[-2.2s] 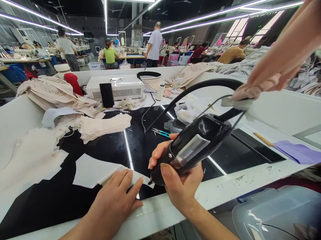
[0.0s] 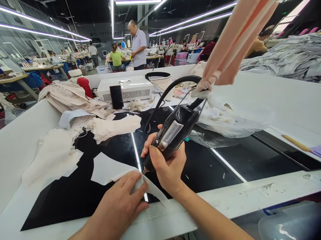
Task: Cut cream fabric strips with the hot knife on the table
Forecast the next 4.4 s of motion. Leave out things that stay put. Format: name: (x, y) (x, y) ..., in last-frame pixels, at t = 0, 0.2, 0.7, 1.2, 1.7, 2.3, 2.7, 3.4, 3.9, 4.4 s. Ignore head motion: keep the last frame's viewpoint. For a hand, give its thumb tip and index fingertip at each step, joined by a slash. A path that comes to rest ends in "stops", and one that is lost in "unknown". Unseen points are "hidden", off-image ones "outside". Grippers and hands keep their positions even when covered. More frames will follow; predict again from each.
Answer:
black hot knife: (172, 135) (173, 133) (173, 136) (182, 118) (216, 135) (207, 137) (208, 140) (217, 145) (230, 155) (220, 144)
cream fabric piece: (114, 171) (114, 171) (115, 171) (133, 175) (148, 187) (138, 163) (138, 163) (140, 168) (142, 173) (143, 173)
left hand: (145, 200)/(147, 184) (145, 200)/(147, 184) (147, 198)/(149, 184) (124, 180)/(136, 175) (131, 180)/(144, 183) (156, 178)/(161, 182) (155, 180)/(161, 178) (156, 188)/(162, 182) (151, 196)/(161, 189) (147, 193)/(162, 188)
right hand: (145, 143)/(158, 135) (148, 142)/(160, 134) (149, 143)/(160, 136) (155, 134)/(170, 126) (182, 143)/(195, 132) (177, 145)/(188, 132) (177, 148)/(189, 134) (179, 155)/(194, 138) (180, 167)/(201, 150) (180, 154)/(194, 139)

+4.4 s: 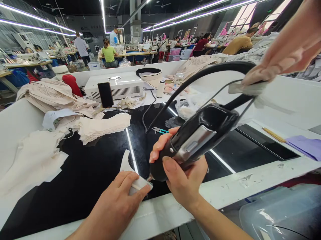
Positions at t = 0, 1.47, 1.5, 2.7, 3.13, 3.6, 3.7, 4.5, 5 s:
black hot knife: (195, 141) (170, 141) (170, 141) (151, 130) (158, 135) (160, 134) (159, 133) (144, 127) (171, 113)
cream fabric piece: (130, 171) (132, 200) (132, 200) (132, 199) (133, 199) (134, 200) (134, 200) (136, 196) (134, 196)
left hand: (134, 191)/(149, 185) (134, 190)/(135, 182) (133, 189)/(135, 182) (131, 190)/(139, 180) (127, 176)/(133, 175) (125, 179)/(134, 177) (125, 180)/(134, 176) (124, 180)/(134, 175) (133, 174)/(138, 173)
right hand: (157, 152)/(172, 137) (143, 153)/(156, 136) (143, 153)/(156, 136) (132, 140)/(143, 131) (134, 146)/(146, 133) (135, 147)/(147, 134) (134, 147)/(146, 134) (128, 135)/(138, 128) (148, 131)/(157, 121)

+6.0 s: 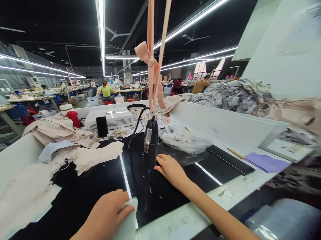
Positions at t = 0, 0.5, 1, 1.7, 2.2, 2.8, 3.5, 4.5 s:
cream fabric piece: (128, 220) (129, 225) (131, 230) outside outside outside outside outside
teal thread snips: hidden (153, 162) (176, 174) (159, 212) (153, 229) (152, 224) (150, 222) (149, 224)
right hand: (154, 167)/(153, 161) (154, 171)/(156, 166) (175, 184)/(170, 178) (163, 218)/(151, 211) (157, 228)/(146, 232) (155, 224)/(150, 236) (152, 222)/(151, 238) (150, 224)/outside

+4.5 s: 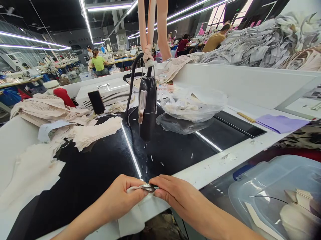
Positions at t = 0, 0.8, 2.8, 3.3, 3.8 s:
cream fabric piece: (131, 215) (133, 217) hidden hidden (109, 173)
teal thread snips: (152, 188) (151, 189) (173, 139) stops
right hand: (153, 186)/(155, 198) (152, 187)/(157, 200) (152, 160)/(145, 151) unknown

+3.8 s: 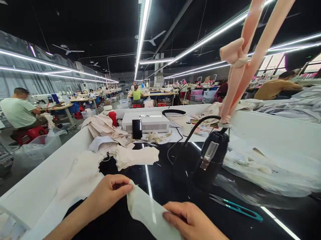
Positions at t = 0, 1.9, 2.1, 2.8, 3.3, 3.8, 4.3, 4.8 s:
black hot knife: (211, 159) (211, 159) (211, 159) (211, 159) (211, 159) (211, 159) (213, 159) (187, 154)
cream fabric piece: hidden (87, 178) (127, 194) (145, 218) (153, 222) (174, 235) outside outside
left hand: (133, 184)/(133, 192) (101, 153)/(99, 160) (123, 168)/(121, 177) (152, 190)/(147, 203) (155, 191)/(151, 203) (168, 231)/(178, 231) (174, 227)/(182, 220) (178, 224)/(180, 218)

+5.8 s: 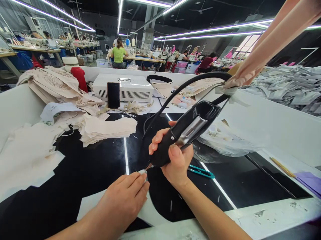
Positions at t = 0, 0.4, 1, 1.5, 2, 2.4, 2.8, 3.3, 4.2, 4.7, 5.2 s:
black hot knife: (186, 132) (185, 132) (185, 132) (185, 132) (183, 133) (179, 133) (179, 132) (177, 134) (172, 132) (174, 131) (175, 130)
right hand: (169, 143)/(171, 127) (169, 144)/(170, 127) (169, 142)/(170, 129) (167, 143)/(168, 126) (166, 144)/(168, 125) (162, 144)/(164, 130) (163, 143)/(165, 130) (158, 143)/(162, 135) (144, 147)/(162, 138) unknown

